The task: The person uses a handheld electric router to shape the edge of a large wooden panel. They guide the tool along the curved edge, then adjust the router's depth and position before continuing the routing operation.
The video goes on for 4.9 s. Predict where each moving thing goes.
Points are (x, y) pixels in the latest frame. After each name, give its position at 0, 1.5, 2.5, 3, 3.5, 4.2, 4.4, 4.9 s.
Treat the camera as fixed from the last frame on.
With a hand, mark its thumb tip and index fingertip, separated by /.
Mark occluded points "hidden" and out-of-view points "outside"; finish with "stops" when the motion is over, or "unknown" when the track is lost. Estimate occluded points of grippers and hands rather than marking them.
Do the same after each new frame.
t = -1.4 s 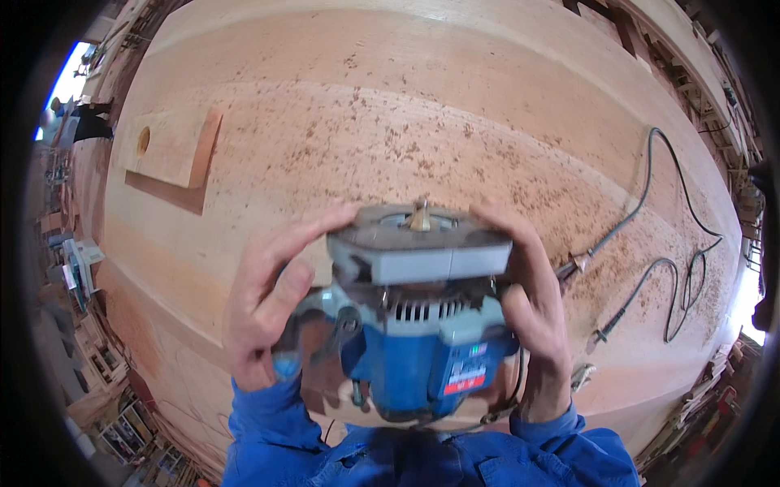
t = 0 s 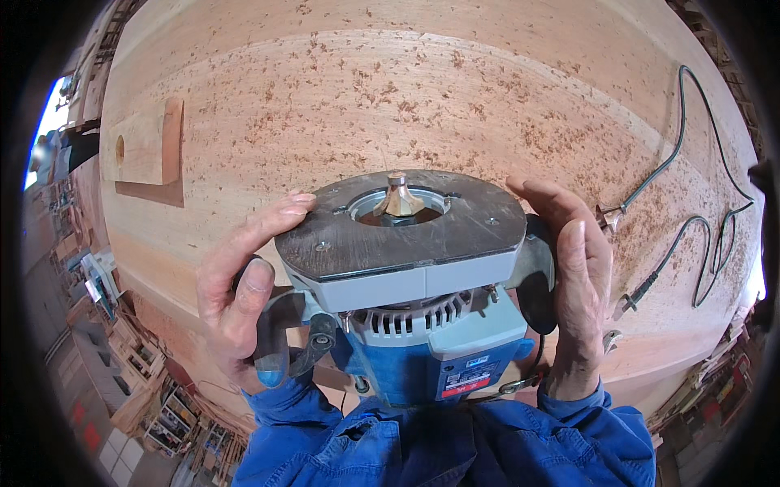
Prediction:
blue and grey electric router: (408, 298) (393, 415) (415, 426) (422, 423) (415, 393) (423, 363) (437, 365) (416, 389)
left hand: (263, 270)/(290, 215) (239, 401)/(199, 369) (254, 469)/(256, 386) outside outside outside/(245, 476) outside (239, 480)/(194, 418)
right hand: (582, 219)/(530, 183) (608, 350)/(575, 317) (571, 465)/(569, 330) (598, 480)/(592, 385) outside/(596, 368) (622, 481)/(609, 341) (668, 444)/(631, 331) outside/(596, 383)

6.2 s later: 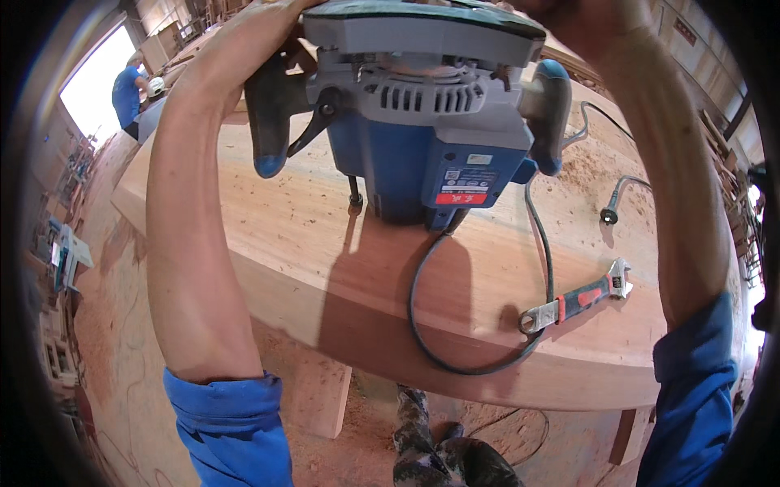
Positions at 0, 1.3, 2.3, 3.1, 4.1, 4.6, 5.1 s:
blue and grey electric router: (420, 112) (434, 105) (425, 105) (433, 90) (387, 131) (376, 156) (432, 164)
left hand: outside/(314, 4) outside (341, 4)/outside (330, 31)/(318, 67) (295, 109)/(306, 129) (283, 153)/(290, 160) (342, 135)/(337, 162)
right hand: outside outside outside (551, 59)/(528, 78) (480, 51)/(472, 96) (490, 83)/(489, 116) (524, 138)/(517, 161)

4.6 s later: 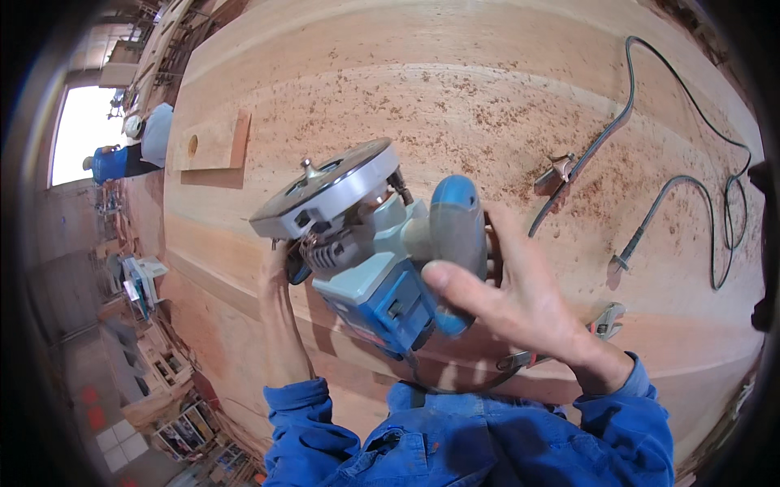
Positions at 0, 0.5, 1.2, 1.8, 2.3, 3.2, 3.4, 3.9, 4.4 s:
blue and grey electric router: (363, 250) (414, 256) (388, 258) (400, 276) (400, 264) (425, 315) (432, 321) (428, 321) (423, 329)
left hand: (287, 219)/(296, 210) (327, 217)/(335, 239) (360, 266)/(344, 210) (363, 273)/(353, 232) (312, 246)/(359, 235) (330, 255)/(368, 250) (336, 259)/(373, 254) (333, 261)/(372, 254) (334, 265)/(376, 260)
right hand: (434, 268)/(460, 222) (512, 217)/(508, 222) (422, 271)/(459, 178) (434, 296)/(451, 210) (552, 198)/(485, 223) (544, 199)/(491, 228) (541, 197)/(492, 227) (526, 215)/(490, 229) (473, 308)/(475, 246)

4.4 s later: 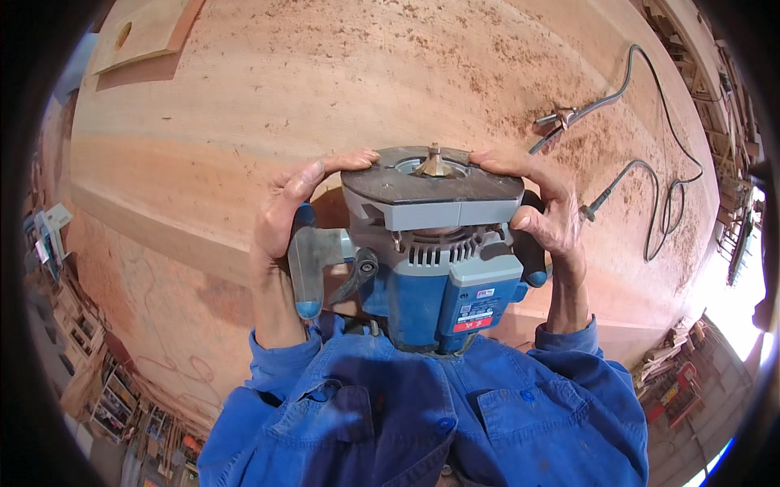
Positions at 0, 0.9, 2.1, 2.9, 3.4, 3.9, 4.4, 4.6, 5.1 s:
blue and grey electric router: (431, 253) (431, 265) (411, 288) (421, 275) (420, 274) (419, 266) (416, 260) (419, 266) (431, 264)
left hand: (310, 169)/(361, 167) (317, 185)/(361, 182) (308, 256)/(328, 248) (382, 314)/(376, 306) (381, 316)/(371, 306) (376, 325)/(376, 305) (376, 320)/(364, 309) (378, 326)/(369, 309) (379, 332)/(377, 315)
right hand: (507, 228)/(487, 165) (477, 83)/(528, 135) (421, 233)/(424, 193) (415, 231)/(423, 193) (420, 233)/(429, 198) (418, 251)/(425, 205) (419, 245)/(424, 200) (446, 244)/(455, 198) (475, 239)/(502, 189)

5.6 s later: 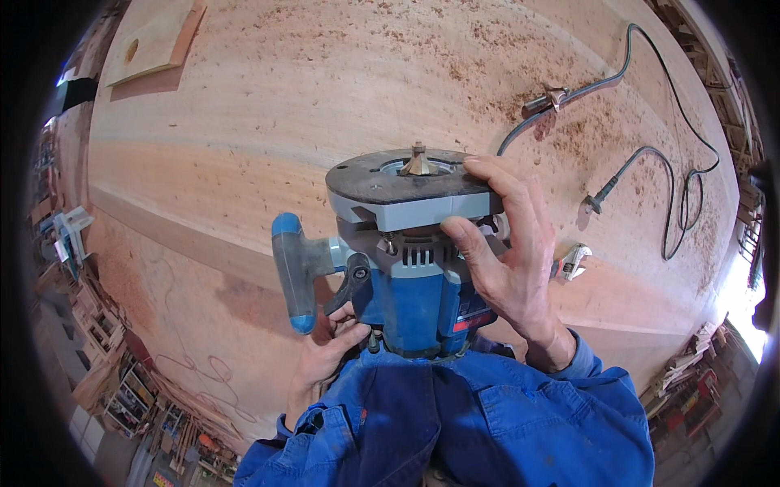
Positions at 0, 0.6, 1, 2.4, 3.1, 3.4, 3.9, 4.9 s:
left hand: (366, 332)/(364, 301) (366, 333)/(361, 300) (367, 335)/(365, 303) (373, 328)/(366, 309) (367, 327)/(362, 310) (368, 329)/(362, 312) stops

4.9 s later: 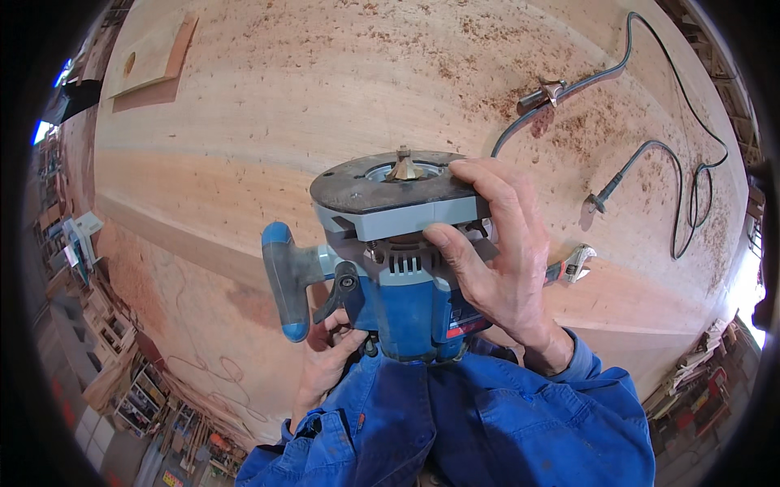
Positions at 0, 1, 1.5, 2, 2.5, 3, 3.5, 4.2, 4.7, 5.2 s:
blue and grey electric router: (405, 261) (399, 272) (401, 267) (398, 265) (398, 274) (403, 286) (416, 273) (418, 263) (396, 267) (397, 241)
left hand: (365, 333)/(363, 320) (317, 308)/(263, 276) (314, 293)/(306, 173) (344, 270)/(319, 236) (329, 318)/(329, 295) (356, 323)/(350, 297) (338, 322)/(368, 281) (356, 310)/(341, 295) (294, 266)/(269, 226) (302, 244)/(284, 203)
right hand: (430, 233)/(462, 170) (434, 221)/(462, 168) (435, 226)/(464, 168) (434, 229)/(464, 167) (437, 216)/(463, 164) (435, 209)/(462, 156) (532, 198)/(504, 180) (539, 208)/(500, 182) (544, 212)/(509, 172) (530, 196)/(525, 135)

